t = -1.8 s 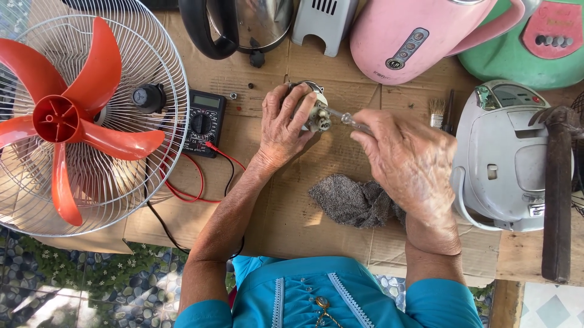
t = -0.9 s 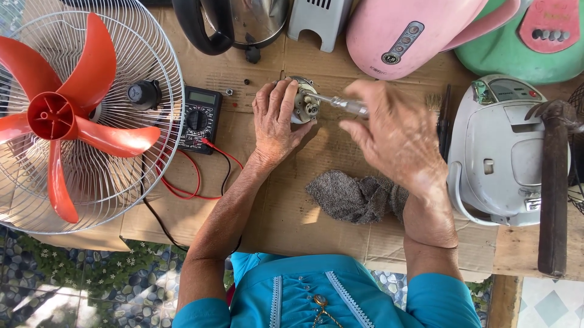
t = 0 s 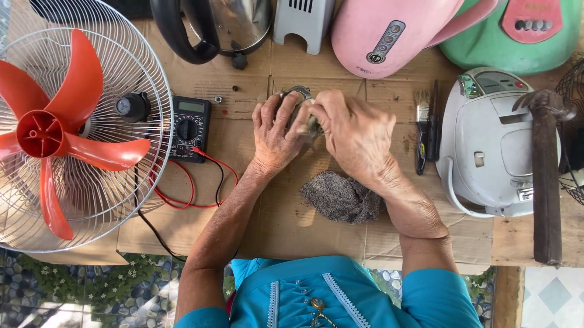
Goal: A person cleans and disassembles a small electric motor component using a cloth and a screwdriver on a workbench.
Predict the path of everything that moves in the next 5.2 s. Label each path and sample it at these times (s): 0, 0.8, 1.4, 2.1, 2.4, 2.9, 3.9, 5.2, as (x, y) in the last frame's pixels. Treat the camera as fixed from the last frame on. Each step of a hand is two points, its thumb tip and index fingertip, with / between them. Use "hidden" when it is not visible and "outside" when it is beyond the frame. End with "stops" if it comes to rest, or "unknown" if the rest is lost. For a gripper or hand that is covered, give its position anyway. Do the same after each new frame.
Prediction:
small electric motor with white plastic gearbox: (298, 109) (287, 100) (291, 91) (298, 81) (298, 82) (297, 83) (296, 84) (299, 88)
clear-handled screwdriver: (325, 151) (324, 201) (331, 144) (331, 68) (328, 77) (309, 94) (320, 104) (330, 94)
left hand: (309, 123)/(311, 101) (303, 123)/(274, 81) (304, 113)/(288, 72) (299, 101)/(294, 64) (301, 99)/(293, 61) (302, 101)/(292, 62) (303, 98)/(290, 64) (307, 97)/(296, 68)
right hand: (311, 111)/(326, 105) (315, 229)/(298, 216) (321, 145)/(323, 134) (332, 64)/(348, 56) (325, 75)/(338, 69) (310, 96)/(317, 92) (314, 117)/(336, 110) (324, 103)/(344, 93)

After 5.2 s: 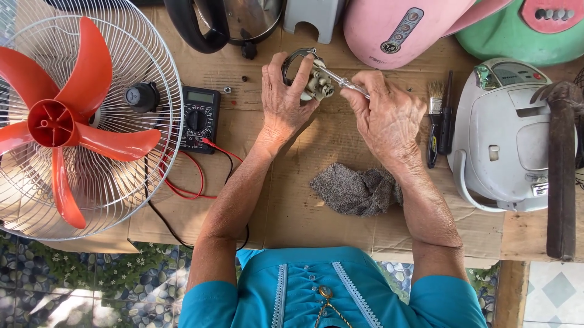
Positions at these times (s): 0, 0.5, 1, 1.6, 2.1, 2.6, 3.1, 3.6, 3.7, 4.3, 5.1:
small electric motor with white plastic gearbox: (311, 77) (316, 82) (311, 75) (310, 75) (310, 75) (307, 74) (309, 74) (309, 74) (309, 75) (315, 79) (301, 55)
clear-handled screwdriver: (345, 83) (363, 80) (357, 93) (352, 86) (348, 94) (350, 93) (352, 96) (350, 96) (350, 95) (334, 99) (353, 52)
left hand: (319, 87)/(309, 57) (326, 89)/(309, 56) (322, 91)/(300, 50) (319, 92)/(301, 50) (319, 90)/(300, 51) (314, 87)/(294, 51) (313, 90)/(296, 51) (313, 89)/(296, 51) (314, 86)/(295, 51) (323, 87)/(295, 52) (310, 74)/(283, 46)
right hand: (339, 93)/(359, 82) (365, 77)/(374, 76) (359, 92)/(364, 88) (366, 87)/(367, 83) (362, 98)/(359, 96) (357, 104)/(366, 94) (356, 99)/(370, 91) (354, 100)/(369, 104) (350, 97)/(377, 108) (334, 111)/(357, 99) (385, 36)/(380, 36)

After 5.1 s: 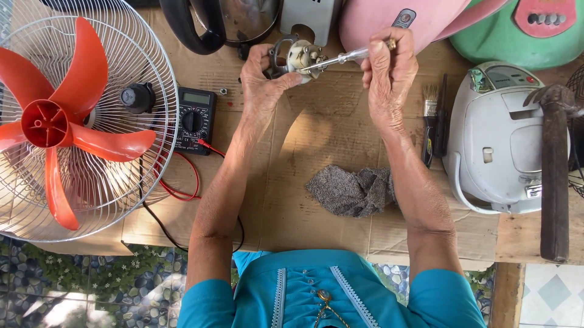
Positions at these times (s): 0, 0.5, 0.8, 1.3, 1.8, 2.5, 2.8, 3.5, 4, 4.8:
small electric motor with white plastic gearbox: (297, 59) (289, 40) (289, 37) (287, 39) (287, 52) (273, 82) (270, 77) (257, 74) (254, 74) (264, 78)
clear-handled screwdriver: (347, 57) (370, 39) (383, 43) (368, 53) (380, 53) (342, 73) (342, 65) (334, 75) (324, 79) (329, 78)
left hand: (305, 78)/(279, 50) (287, 60)/(262, 42) (288, 57)/(262, 42) (284, 58)/(261, 45) (289, 65)/(263, 66) (277, 90)/(256, 94) (277, 90)/(259, 91) (264, 85)/(247, 72) (260, 84)/(240, 71) (267, 84)/(253, 77)
right hand: (378, 42)/(374, 42) (382, 35)/(395, 30) (403, 33)/(402, 35) (369, 58)/(379, 47) (400, 34)/(396, 40) (347, 67)/(352, 62) (349, 58)/(354, 52) (344, 61)/(355, 64) (336, 76)/(341, 68) (335, 76)/(339, 65)

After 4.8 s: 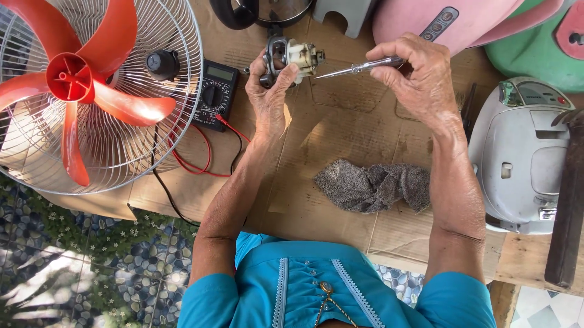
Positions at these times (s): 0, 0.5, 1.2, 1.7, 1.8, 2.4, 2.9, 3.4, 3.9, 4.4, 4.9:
small electric motor with white plastic gearbox: (292, 60) (291, 60) (292, 60) (305, 48) (311, 49) (307, 49) (307, 51) (308, 58) (314, 58) (308, 56) (305, 53)
clear-handled screwdriver: (360, 67) (359, 64) (362, 62) (374, 58) (369, 63) (372, 55) (368, 60) (355, 65) (379, 61) (379, 68) (372, 66)
left hand: (294, 67)/(281, 58) (290, 65)/(270, 61) (290, 63)/(279, 68) (304, 51)/(291, 56) (311, 52)/(299, 56) (303, 52)/(296, 39) (304, 58)/(298, 42) (306, 63)/(298, 45) (315, 69)/(299, 64) (303, 63)/(297, 60) (299, 57)/(293, 55)
right hand: (366, 66)/(372, 56) (367, 62)/(373, 52) (369, 63)/(375, 53) (378, 62)/(388, 50) (374, 64)/(382, 56) (379, 56)/(385, 47) (378, 66)/(381, 52) (363, 63)/(372, 60) (389, 61)/(396, 59) (387, 68)/(392, 64) (380, 67)/(385, 61)

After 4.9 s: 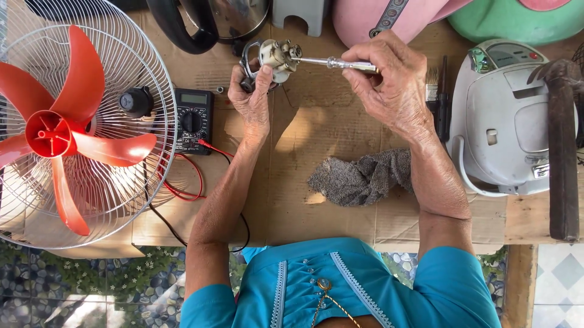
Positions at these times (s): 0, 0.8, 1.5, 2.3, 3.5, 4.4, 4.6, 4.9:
small electric motor with white plastic gearbox: (272, 62) (278, 31) (275, 35) (269, 85) (268, 91) (254, 85) (260, 86) (260, 88)
clear-handled screwdriver: (336, 63) (353, 25) (342, 32) (326, 79) (326, 102) (323, 99) (326, 100) (321, 99)
left hand: (266, 67)/(261, 66) (269, 41)/(262, 21) (267, 39)/(258, 31) (259, 87)/(252, 85) (261, 85)/(256, 89) (254, 91)/(242, 88) (261, 92)/(249, 89) (252, 90)/(245, 92)
right hand: (345, 62)/(348, 56) (372, 10)/(368, 7) (357, 26)/(359, 19) (323, 88)/(335, 68) (335, 107)/(334, 99) (341, 99)/(336, 97) (338, 101)/(334, 92) (336, 101)/(330, 96)

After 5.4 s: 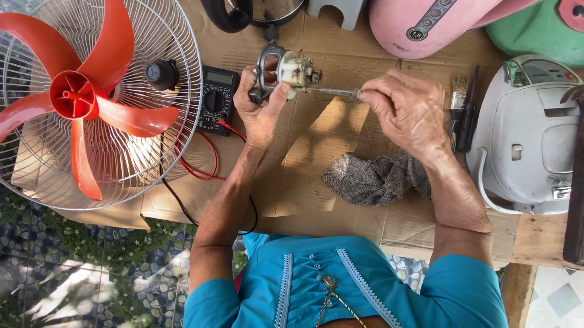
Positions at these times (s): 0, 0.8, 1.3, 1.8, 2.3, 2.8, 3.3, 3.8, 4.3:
small electric motor with white plastic gearbox: (287, 73) (285, 74) (288, 74) (289, 74) (285, 75) (285, 83) (282, 80) (282, 83) (279, 85)
clear-handled screwdriver: (354, 94) (354, 93) (350, 98) (354, 94) (354, 93) (351, 97) (354, 96) (353, 105) (343, 115)
left hand: (285, 83)/(272, 80) (276, 78)/(270, 70) (278, 80)/(266, 82) (287, 75)/(278, 76) (274, 81)/(261, 55) (264, 83)/(278, 52) (269, 84)/(270, 47) (269, 86)/(266, 52) (263, 82)/(268, 54)
right hand: (360, 88)/(364, 93) (358, 96)/(362, 87) (357, 101)/(358, 95) (358, 98)/(357, 89) (360, 96)/(361, 88) (354, 99)/(359, 90) (357, 97)/(362, 91) (358, 107)/(364, 104) (347, 117)/(355, 115)

